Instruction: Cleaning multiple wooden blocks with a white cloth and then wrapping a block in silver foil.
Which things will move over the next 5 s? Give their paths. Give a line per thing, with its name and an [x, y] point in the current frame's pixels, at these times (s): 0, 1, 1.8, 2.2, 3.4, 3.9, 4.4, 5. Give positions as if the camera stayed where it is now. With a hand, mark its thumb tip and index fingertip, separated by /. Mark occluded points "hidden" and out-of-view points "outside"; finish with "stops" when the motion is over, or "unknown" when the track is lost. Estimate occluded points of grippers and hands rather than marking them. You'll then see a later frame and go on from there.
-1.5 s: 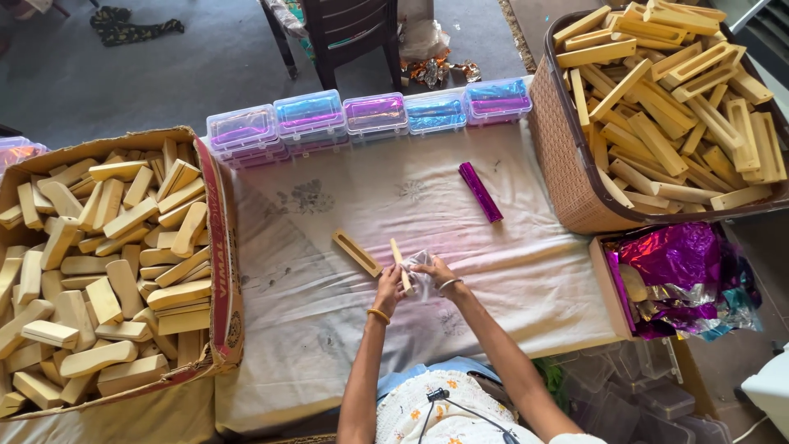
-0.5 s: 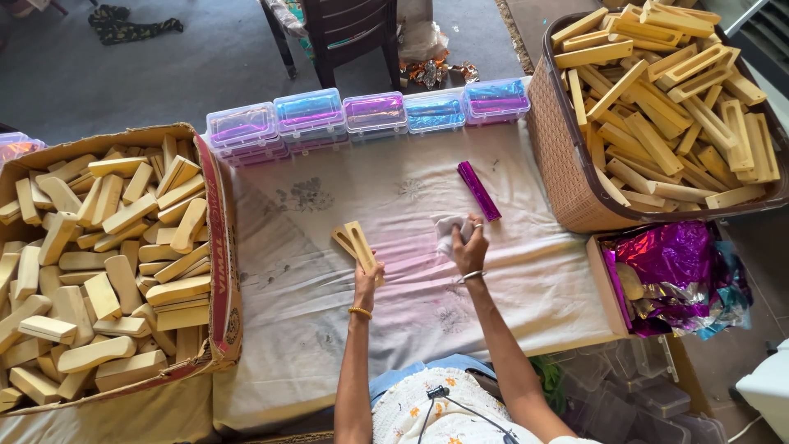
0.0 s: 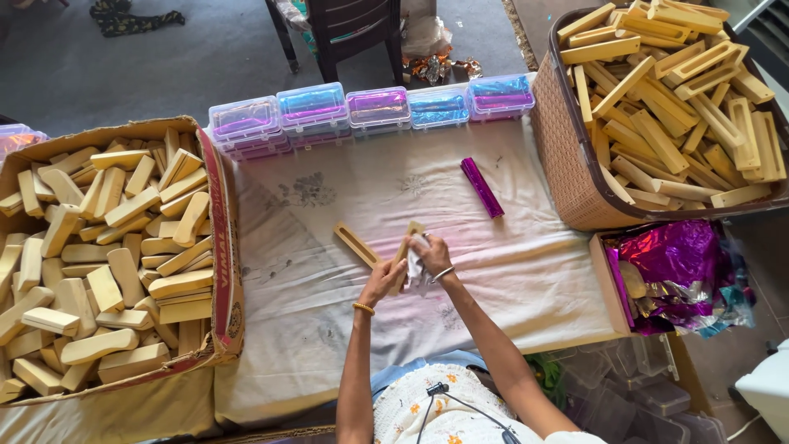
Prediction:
white cloth: [418, 261] [414, 259] [402, 248] [403, 254] [420, 254] [428, 240] [429, 238] [401, 247]
left hand: [404, 260]/[406, 271] [396, 261]/[406, 258] [376, 252]/[401, 253] [385, 255]/[400, 268] [386, 254]/[401, 252] [390, 255]/[406, 253] [393, 253]/[408, 250] [372, 256]/[397, 258]
right hand: [403, 241]/[414, 248] [411, 237]/[417, 232] [401, 262]/[396, 252] [404, 256]/[403, 251] [407, 263]/[415, 258] [422, 242]/[429, 240] [424, 239]/[437, 235] [395, 262]/[392, 253]

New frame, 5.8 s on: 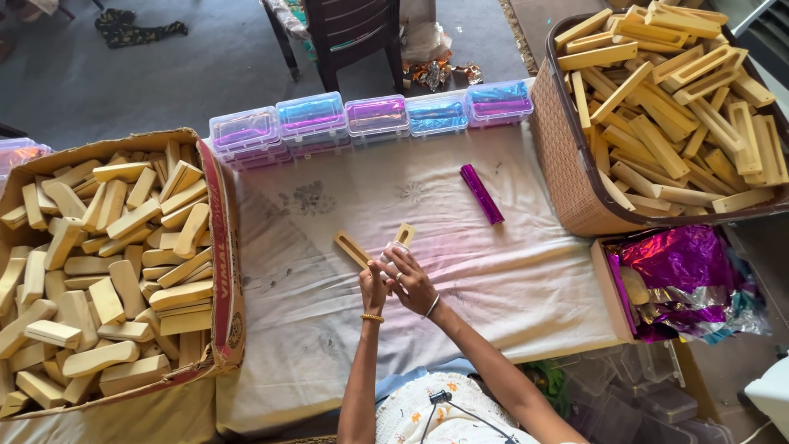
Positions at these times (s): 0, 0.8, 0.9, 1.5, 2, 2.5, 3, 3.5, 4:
white cloth: [393, 255] [429, 241] [432, 243] [413, 253] [418, 261] [417, 260] [444, 253] [446, 238] [437, 247]
grooved wooden block: [396, 250] [420, 263] [423, 264] [427, 254] [429, 255] [428, 259] [420, 273] [414, 248] [429, 269]
left hand: [372, 263]/[390, 271] [421, 274]/[414, 260] [421, 275]/[417, 261] [418, 264]/[416, 266] [416, 275]/[415, 294] [415, 272]/[413, 290] [418, 274]/[404, 288] [404, 261]/[411, 279] [424, 275]/[426, 287]
right hand: [387, 275]/[379, 260] [436, 239]/[428, 229] [433, 241]/[430, 231] [456, 242]/[427, 244] [425, 242]/[419, 251] [429, 248]/[426, 251] [445, 242]/[447, 256] [438, 250]/[435, 250] [436, 233]/[454, 224]

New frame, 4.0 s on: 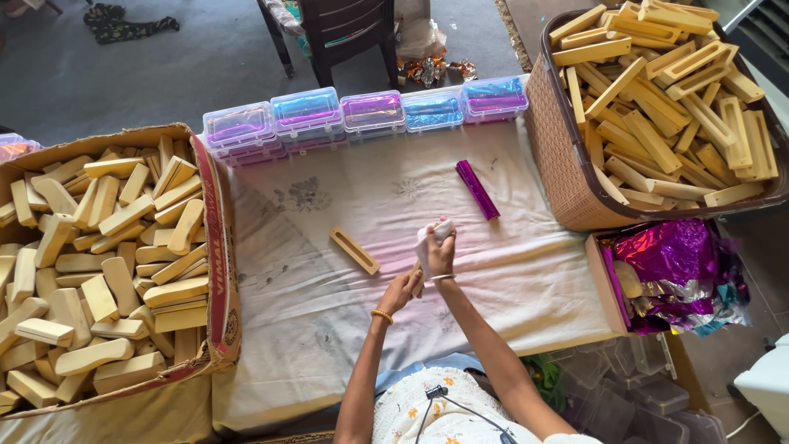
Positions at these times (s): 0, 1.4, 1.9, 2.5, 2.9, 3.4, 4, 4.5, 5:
white cloth: [430, 243] [450, 248] [415, 265] [419, 271] [418, 268] [399, 272] [419, 263] [449, 243] [400, 266]
grooved wooden block: [423, 265] [438, 271] [409, 259] [407, 266] [402, 264] [383, 270] [396, 273] [411, 259] [411, 264]
left hand: [418, 271]/[420, 283] [431, 275]/[431, 300] [405, 257]/[387, 232] [390, 259]/[386, 256] [382, 256]/[382, 257] [357, 251]/[367, 260] [370, 257]/[382, 271] [390, 267]/[391, 268] [392, 274]/[390, 266]
right hand: [428, 229]/[447, 219] [466, 231]/[434, 231] [403, 269]/[409, 262] [408, 282]/[414, 264] [413, 269]/[418, 258] [393, 279]/[401, 261] [421, 259]/[425, 253] [450, 243]/[460, 234] [406, 270]/[400, 266]

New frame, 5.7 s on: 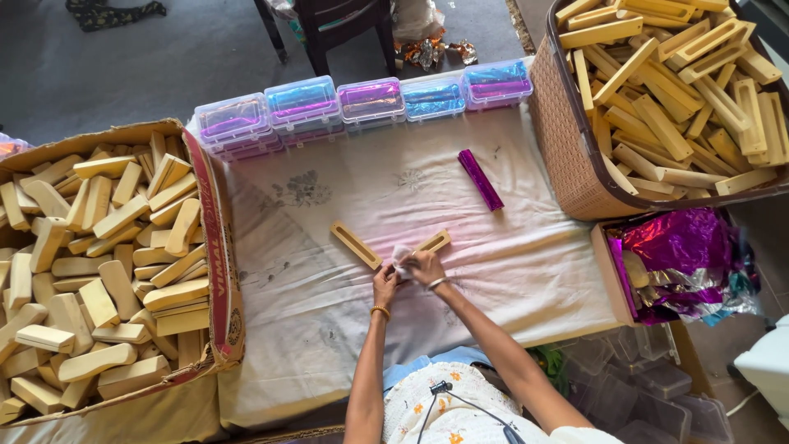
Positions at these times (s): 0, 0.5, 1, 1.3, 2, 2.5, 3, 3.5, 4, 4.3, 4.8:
white cloth: [402, 259] [447, 230] [426, 249] [526, 229] [554, 192] stops
grooved wooden block: [422, 252] [423, 254] [424, 253] [430, 253] [453, 275] [434, 228] [414, 237] [440, 184] stops
grooved wooden block: [356, 245] [356, 245] [356, 245] [356, 245] [367, 230] [416, 246] [417, 216] stops
magenta and silver foil sheet: [676, 244] [676, 244] [676, 244] [676, 244] [676, 244] [676, 244] [676, 244] [676, 244] [676, 244] [676, 244] [643, 198]
round tan stone: [635, 269] [635, 269] [635, 269] [635, 269] [635, 269] [635, 269] [635, 269] [635, 269] [635, 269] [610, 223] [613, 232]
left hand: [398, 267]/[400, 260] [399, 265]/[403, 262] [398, 264]/[402, 262] [404, 266]/[404, 261] [385, 250]/[368, 234] [391, 254]/[387, 233] [393, 280]/[356, 270] [399, 282]/[371, 270] [548, 239]/[567, 231] [589, 244]/[601, 240] [584, 250]/[597, 240]
right hand: [413, 260]/[408, 257] [449, 247]/[439, 229] [431, 270]/[417, 249] [514, 240]/[521, 215] [460, 291]/[460, 300] [442, 243]/[450, 232] [427, 240]/[422, 230] [475, 249]/[474, 232] [647, 212]/[655, 205] [639, 216]/[669, 210] [651, 213]/[655, 212]

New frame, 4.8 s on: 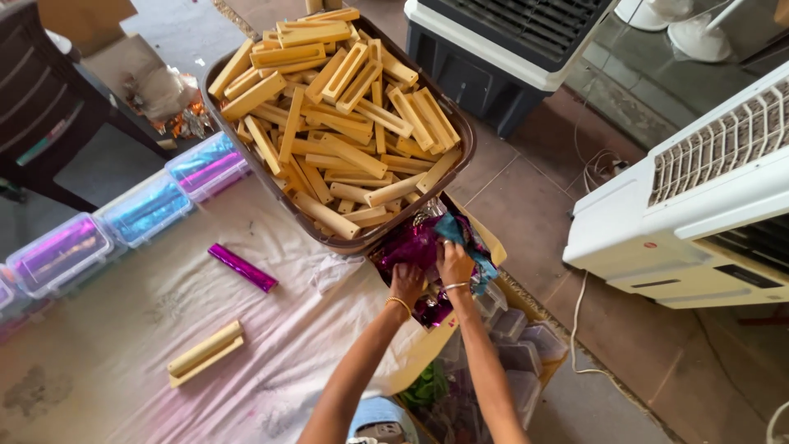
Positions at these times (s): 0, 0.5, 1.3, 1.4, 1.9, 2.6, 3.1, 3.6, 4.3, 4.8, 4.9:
grooved wooden block: [205, 348] [205, 348] [205, 348] [205, 348] [205, 348] [205, 348] [205, 348] [209, 321] [216, 333] [224, 309] [214, 313]
magenta and silver foil sheet: [415, 248] [442, 244] [393, 315] [355, 315] [274, 377] [241, 396] [210, 428] [221, 401] [215, 407] [225, 387] [228, 380]
round tan stone: [415, 279] [425, 278] [402, 270] stops
left hand: [416, 286]/[423, 270] [418, 282]/[428, 265] [373, 274]/[384, 265] [320, 295]/[351, 288] [255, 384]/[214, 367] [244, 387]/[245, 384] [182, 414]/[141, 409] [246, 390]/[206, 374] [242, 390]/[192, 381] [255, 365]/[207, 351] [258, 355]/[212, 341]
right hand: [438, 244]/[441, 241] [466, 250]/[475, 240] [416, 306]/[427, 293] [381, 299]/[394, 280] [274, 334]/[274, 302] [251, 319]/[260, 301] [229, 409]/[217, 392] [238, 308]/[227, 289] [258, 328]/[239, 313] [257, 317]/[253, 297] [248, 317]/[245, 294]

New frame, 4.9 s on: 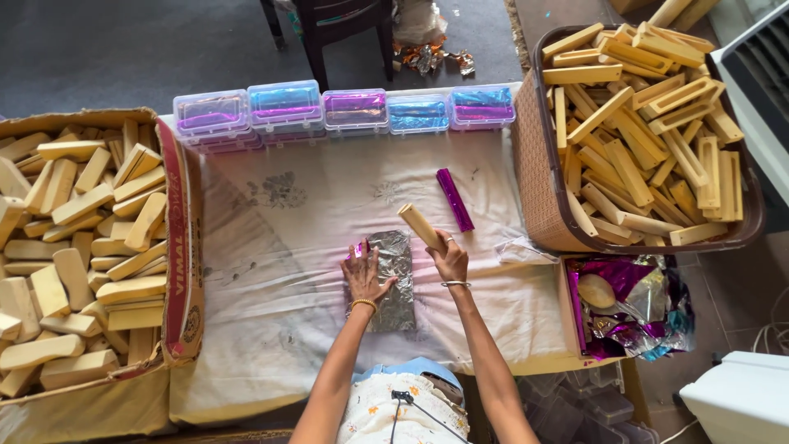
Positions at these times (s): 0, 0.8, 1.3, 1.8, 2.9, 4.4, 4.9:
grooved wooden block: [423, 228] [365, 236] [345, 226] [349, 225] hidden hidden hidden
magenta and silver foil sheet: [387, 282] [364, 268] stops
left hand: [400, 278]/[375, 244] [352, 270]/[319, 235] [352, 274]/[311, 236] [352, 237]/[345, 221] [340, 239]/[340, 234] [343, 238]/[344, 240] [353, 250]/[345, 234]
right hand: [426, 246]/[437, 227] [389, 245]/[385, 230] [372, 234]/[363, 219] [368, 230]/[360, 218] [358, 238]/[360, 232] [362, 246]/[357, 229] [367, 239]/[361, 231]

